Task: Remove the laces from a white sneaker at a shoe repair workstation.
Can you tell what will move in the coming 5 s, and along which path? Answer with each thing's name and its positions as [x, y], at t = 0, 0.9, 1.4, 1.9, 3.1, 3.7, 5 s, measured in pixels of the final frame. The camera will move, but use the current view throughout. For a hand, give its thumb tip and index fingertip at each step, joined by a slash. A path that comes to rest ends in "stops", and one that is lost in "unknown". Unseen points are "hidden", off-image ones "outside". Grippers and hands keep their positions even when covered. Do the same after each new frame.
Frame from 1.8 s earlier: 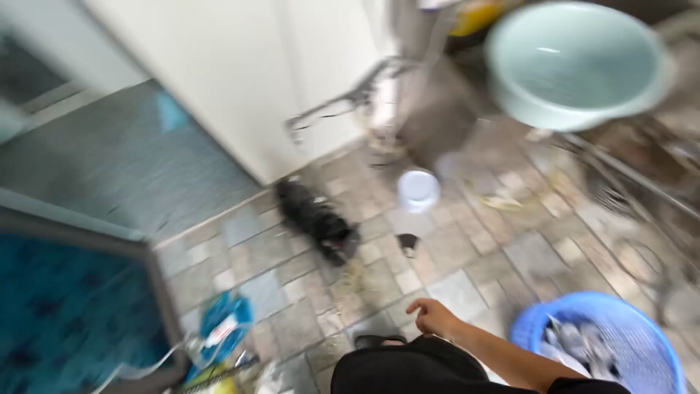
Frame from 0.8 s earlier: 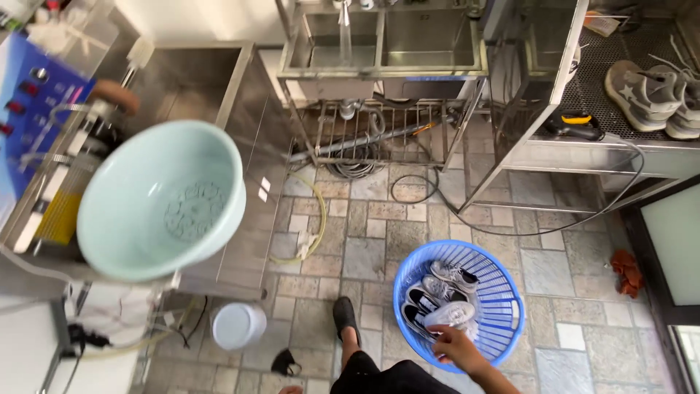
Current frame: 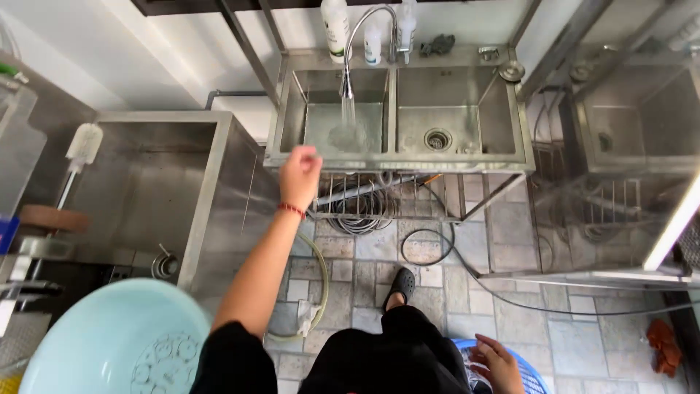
chrome flexible faucet spout: [351, 38] [335, 109] [328, 96] [347, 91] [459, 31] stops
white sneaker with black stripes: hidden hidden hidden hidden hidden [670, 146] [696, 168]
left hand: [321, 158]/[314, 150] [340, 118]/[337, 118] [327, 122]/[321, 118] [351, 137]/[343, 135] [390, 125]/[378, 108] [559, 207]/[557, 203] [677, 186]/[656, 192]
right hand: [480, 343]/[474, 337] outside [477, 374]/[475, 375] [463, 335]/[460, 336] [502, 337]/[493, 337] [633, 314]/[620, 323] outside

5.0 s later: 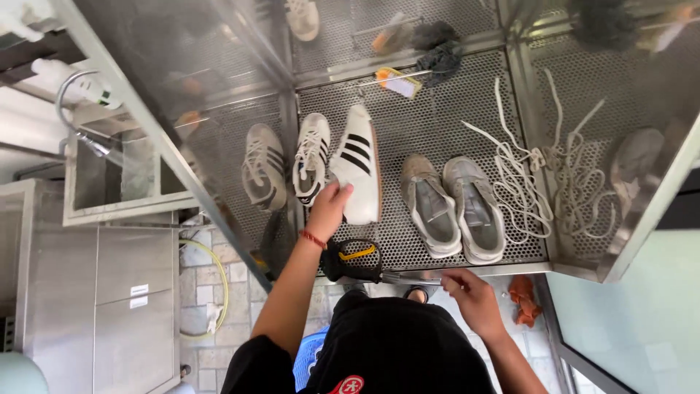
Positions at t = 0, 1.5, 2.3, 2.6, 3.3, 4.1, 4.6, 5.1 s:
white sneaker with black stripes: [357, 166] [324, 182] [349, 201] [344, 195] [339, 205] [359, 214] [320, 236] [332, 247]
white shoelace: hidden [272, 212] [331, 232] [339, 227] [357, 236] [358, 243] [321, 248] [332, 255]
left hand: [350, 187]/[347, 193] [355, 275]/[346, 260] [347, 268]/[347, 257] [345, 268]/[345, 252] [361, 296]/[348, 308] [340, 287]/[321, 290] [314, 265]/[312, 258] [326, 267]/[325, 255]
right hand: [446, 281]/[445, 273] [368, 302]/[370, 266] [337, 273]/[353, 231] [362, 247]/[373, 227] [392, 240]/[392, 228] [393, 251]/[397, 247] [350, 288]/[351, 254] [369, 276]/[363, 264]

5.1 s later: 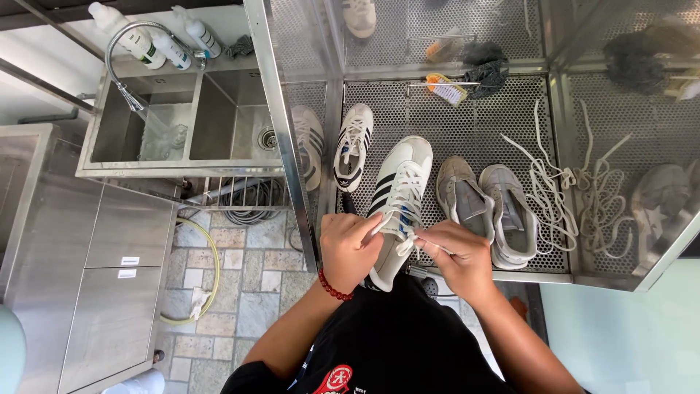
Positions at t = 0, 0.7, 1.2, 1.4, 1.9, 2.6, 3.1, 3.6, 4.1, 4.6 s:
white sneaker with black stripes: [397, 206] [425, 211] [437, 218] [438, 223] [404, 234] [398, 243] [395, 239] [395, 240] [385, 257] [374, 265]
white shoelace: [405, 208] [433, 225] [465, 234] [469, 234] [422, 218] [422, 224] [431, 238] [430, 231] [419, 275] [416, 275]
left hand: [376, 231]/[380, 217] [382, 229]/[385, 219] [390, 233]/[396, 227] [388, 237]/[396, 230] [400, 239]/[406, 214] [420, 231]/[412, 238] [425, 247]/[412, 249] [417, 240]/[414, 238] [412, 279]/[394, 276] [408, 283]/[404, 278]
right hand: [420, 243]/[417, 231] [480, 271]/[477, 269] [557, 239]/[552, 241] [563, 232]/[558, 233] [438, 214]/[430, 215] [451, 186]/[449, 192] [480, 191]/[482, 211] [464, 212]/[464, 206] [439, 278]/[461, 300] [431, 290]/[449, 310]

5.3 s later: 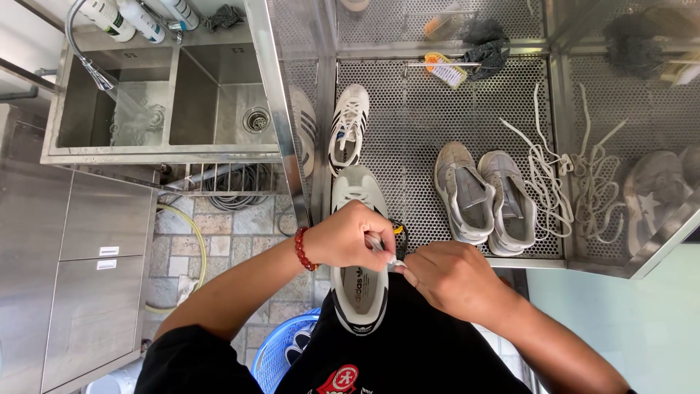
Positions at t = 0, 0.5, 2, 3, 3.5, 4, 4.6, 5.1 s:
white sneaker with black stripes: [360, 246] [367, 224] [386, 213] [388, 215] [396, 216] [410, 204] [405, 198] [401, 199]
white shoelace: [394, 262] [391, 242] [410, 199] [391, 204] [388, 209] [402, 211] [397, 211] [406, 215]
left hand: [385, 262]/[383, 256] [384, 244]/[387, 240] [393, 209]/[395, 206] [374, 224]/[367, 205] [377, 219]/[379, 207] [377, 217]/[386, 208] [365, 212]/[366, 204] [362, 213]/[353, 216]
right hand: [399, 274]/[419, 274] [413, 257]/[406, 244] [432, 198]/[426, 195] [396, 220]/[394, 212] [390, 212]/[393, 205] [403, 217]/[398, 213] [416, 232]/[419, 220] [465, 220]/[445, 200]

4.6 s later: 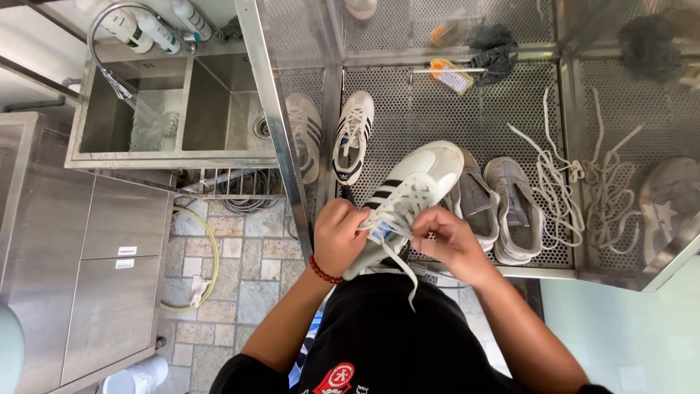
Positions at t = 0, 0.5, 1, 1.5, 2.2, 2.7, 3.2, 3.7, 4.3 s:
white sneaker with black stripes: [405, 206] [400, 207] [402, 208] [402, 193] [437, 192] [435, 191] [420, 185] [392, 165] [419, 199]
white shoelace: [396, 219] [401, 225] [410, 241] [405, 189] [432, 205] [433, 204] [426, 208] [393, 175] [411, 199]
left hand: [365, 219]/[365, 212] [361, 220]/[352, 224] [367, 217]/[359, 214] [364, 213]/[359, 206] [392, 208]/[391, 202] [386, 196]/[384, 189] [378, 192]/[374, 188] [357, 184]/[353, 179] [381, 211]/[377, 209]
right hand: [414, 240]/[418, 228] [460, 231]/[440, 210] [495, 280]/[477, 294] [388, 242]/[384, 203] [450, 234]/[445, 213] [458, 248]/[449, 221] [471, 268]/[460, 233] [484, 279]/[475, 246] [415, 228]/[418, 193]

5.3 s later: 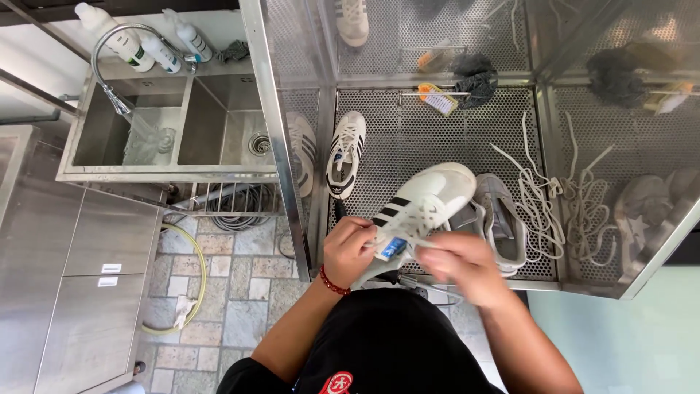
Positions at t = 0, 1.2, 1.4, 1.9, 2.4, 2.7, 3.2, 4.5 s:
white sneaker with black stripes: [413, 219] [399, 183] [398, 192] [372, 177] [360, 163] [410, 194] [408, 222] [399, 229]
white shoelace: [416, 228] [398, 193] [400, 201] [394, 215] [382, 197] [412, 197] [407, 220] [405, 246]
left hand: [374, 234]/[372, 231] [365, 213]/[359, 210] [361, 214]/[361, 209] [338, 198]/[330, 195] [327, 185]/[318, 186] [370, 215]/[365, 211] [374, 232]/[367, 229] [366, 249]/[366, 241]
right hand: [434, 258]/[426, 268] [396, 223]/[406, 211] [403, 226]/[403, 225] [456, 237]/[456, 253] [532, 277]/[537, 263] [420, 228]/[424, 215] [412, 248]/[416, 218] [437, 256]/[430, 272]

